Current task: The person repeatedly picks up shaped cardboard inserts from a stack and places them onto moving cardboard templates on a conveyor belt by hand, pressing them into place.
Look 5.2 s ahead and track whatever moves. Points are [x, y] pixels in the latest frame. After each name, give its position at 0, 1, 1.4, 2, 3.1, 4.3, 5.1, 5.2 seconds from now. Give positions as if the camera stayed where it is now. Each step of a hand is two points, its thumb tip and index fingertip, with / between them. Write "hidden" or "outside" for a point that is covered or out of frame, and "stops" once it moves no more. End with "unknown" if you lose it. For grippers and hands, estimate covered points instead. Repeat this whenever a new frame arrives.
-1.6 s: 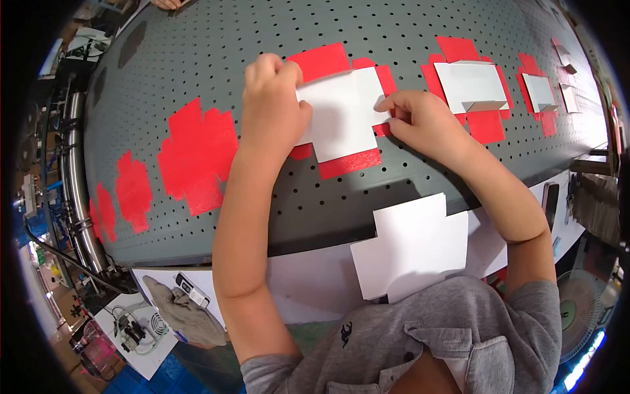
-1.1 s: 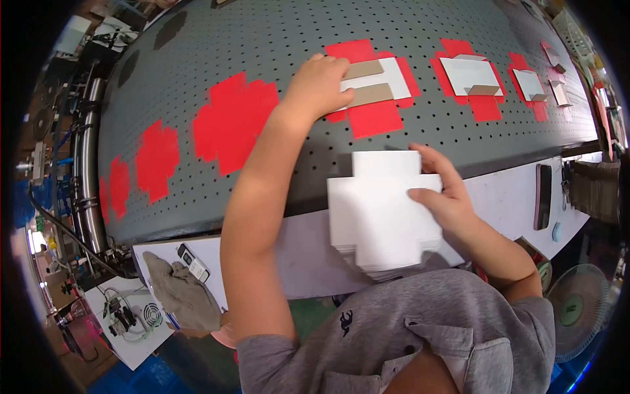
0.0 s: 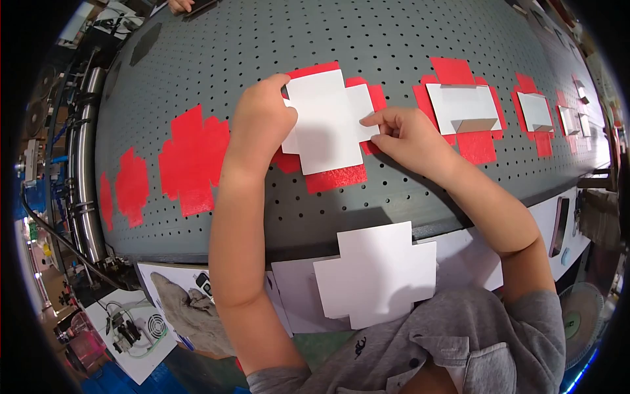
white cross-shaped cardboard insert: [327, 120] [361, 118] [419, 106] stops
white cross-shaped cardboard insert: [376, 273] [376, 273] [316, 190] [250, 143] [291, 138] [299, 121] stops
white cross-shaped cardboard insert: hidden hidden hidden [351, 266] [351, 266] [341, 183] [353, 209] [353, 209]
stack of white cardboard inserts: [376, 275] [376, 275] [376, 275] [376, 275] [376, 275] [342, 194] [354, 214] [354, 214]
left hand: [282, 109]/[283, 81] [332, 149]/[329, 116] [279, 177]/[286, 155] [216, 140]/[216, 113] [267, 167]/[261, 141] [349, 253]/[335, 222] unknown
right hand: [379, 138]/[368, 126] [387, 240]/[368, 209] [338, 155]/[346, 139] [288, 156]/[279, 144] [360, 187]/[357, 185] [422, 254]/[439, 208] unknown

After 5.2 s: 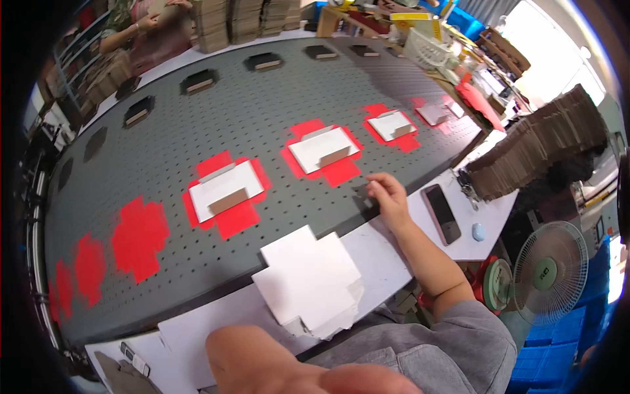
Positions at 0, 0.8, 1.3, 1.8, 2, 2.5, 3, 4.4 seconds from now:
white cross-shaped cardboard insert: [306, 277] [306, 277] [306, 277] [306, 277] [306, 277] [306, 277] [306, 277] [228, 319]
right hand: [372, 183]/[366, 177] [346, 196]/[341, 197] [328, 206]/[323, 206] [314, 214]/[311, 212] [302, 221]/[298, 219] [294, 230]/[292, 225] [276, 235]/[275, 229] [171, 297]/[157, 279]

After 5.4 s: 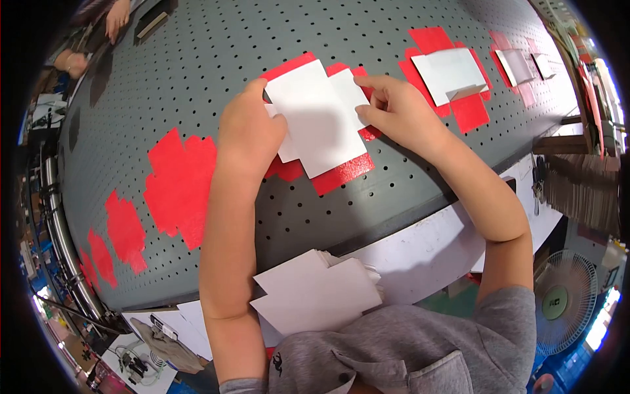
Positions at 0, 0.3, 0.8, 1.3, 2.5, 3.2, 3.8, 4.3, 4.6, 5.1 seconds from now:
white cross-shaped cardboard insert: [315, 116] [320, 116] [340, 114] [399, 97] stops
white cross-shaped cardboard insert: [315, 294] [315, 294] [315, 294] [254, 255] [248, 155] [278, 148] [274, 146] [282, 144] stops
white cross-shaped cardboard insert: hidden hidden hidden hidden [277, 289] [277, 289] [255, 298] [205, 212] [198, 190] [207, 184]
left hand: [274, 117]/[261, 85] [277, 117]/[267, 87] [314, 147]/[302, 124] [232, 241]/[240, 222] [215, 148]/[213, 124] [244, 133]/[240, 125] [259, 173]/[252, 156] [185, 211]/[182, 194] [175, 189]/[171, 170] [182, 185]/[178, 162]
right hand: [362, 110]/[361, 83] [367, 111]/[365, 83] [350, 181]/[340, 151] [287, 213]/[283, 200] [289, 144]/[284, 124] [318, 131]/[310, 112] [270, 278]/[247, 264] [231, 195]/[230, 178] [233, 194]/[226, 180] [246, 187]/[237, 173]

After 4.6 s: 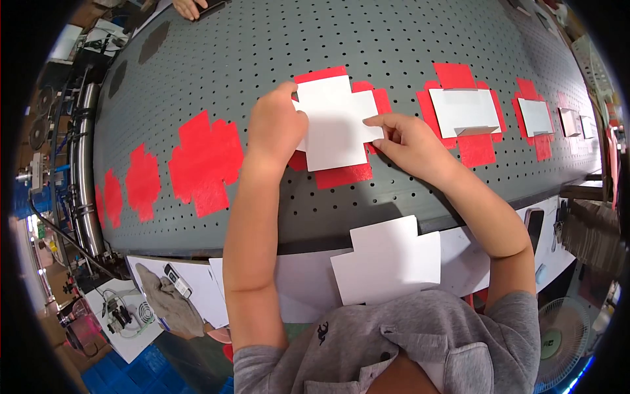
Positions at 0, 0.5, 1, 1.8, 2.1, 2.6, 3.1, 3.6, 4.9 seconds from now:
white cross-shaped cardboard insert: [335, 123] [345, 121] [363, 128] [392, 121] stops
white cross-shaped cardboard insert: [387, 262] [387, 262] [387, 262] [258, 173] [238, 154] [248, 153] [263, 155] [261, 156] [283, 149]
white cross-shaped cardboard insert: hidden hidden hidden [351, 262] [351, 262] [351, 262] [351, 262] [272, 260] [189, 172]
left hand: [293, 113]/[292, 90] [302, 112]/[303, 84] [331, 117]/[323, 98] [252, 163]/[247, 149] [217, 146]/[216, 128] [224, 146]/[224, 123] [244, 161]/[238, 146] [243, 163]/[237, 151] [176, 166]/[178, 144]
right hand: [379, 143]/[369, 125] [388, 140]/[378, 123] [407, 140]/[400, 127] [312, 159]/[311, 145] [288, 158]/[281, 144] [297, 158]/[287, 143] [322, 179]/[315, 165] [278, 255]/[271, 226] [222, 179]/[219, 167]

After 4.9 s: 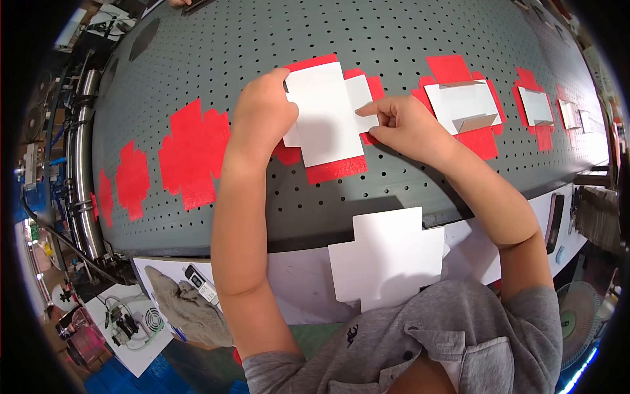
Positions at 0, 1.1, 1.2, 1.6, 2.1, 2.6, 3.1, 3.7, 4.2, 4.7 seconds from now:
white cross-shaped cardboard insert: [387, 258] [345, 238] [298, 192] [215, 147] [225, 143] [239, 142] [254, 135] [218, 147] stops
white cross-shaped cardboard insert: hidden hidden [354, 246] [354, 246] [354, 246] [354, 246] [331, 241] [179, 158] [196, 151] [206, 148]
left hand: [283, 105]/[282, 75] [313, 203]/[313, 175] [261, 196]/[261, 176] [188, 145]/[186, 122] [198, 138]/[199, 111] [215, 136]/[213, 116] [239, 155]/[231, 136] [148, 166]/[146, 146] [162, 158]/[161, 131] [172, 152]/[175, 128]
right hand: [378, 132]/[362, 115] [362, 199]/[360, 188] [318, 160]/[325, 147] [253, 153]/[247, 139] [266, 153]/[260, 139] [283, 148]/[275, 135] [315, 226]/[285, 198] [192, 173]/[188, 162] [208, 163]/[206, 153] [222, 158]/[220, 150]

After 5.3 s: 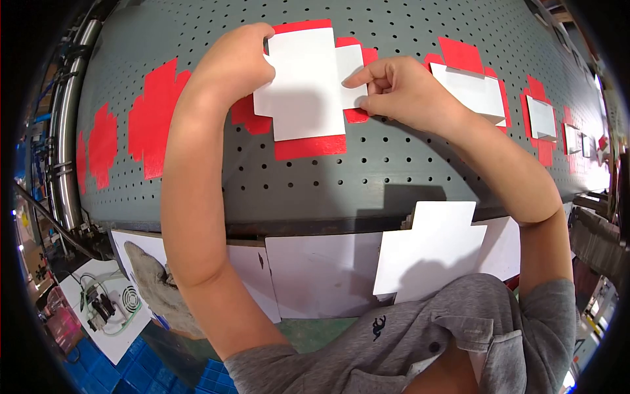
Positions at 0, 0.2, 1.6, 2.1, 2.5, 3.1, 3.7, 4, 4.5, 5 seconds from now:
white cross-shaped cardboard insert: [307, 84] [316, 90] [457, 100] stops
thick bundle of cardboard inserts: hidden hidden hidden hidden hidden hidden hidden hidden outside [226, 314]
left hand: [256, 71]/[265, 38] [270, 71]/[271, 48] unknown
right hand: [363, 103]/[351, 89] [388, 109]/[378, 98] unknown

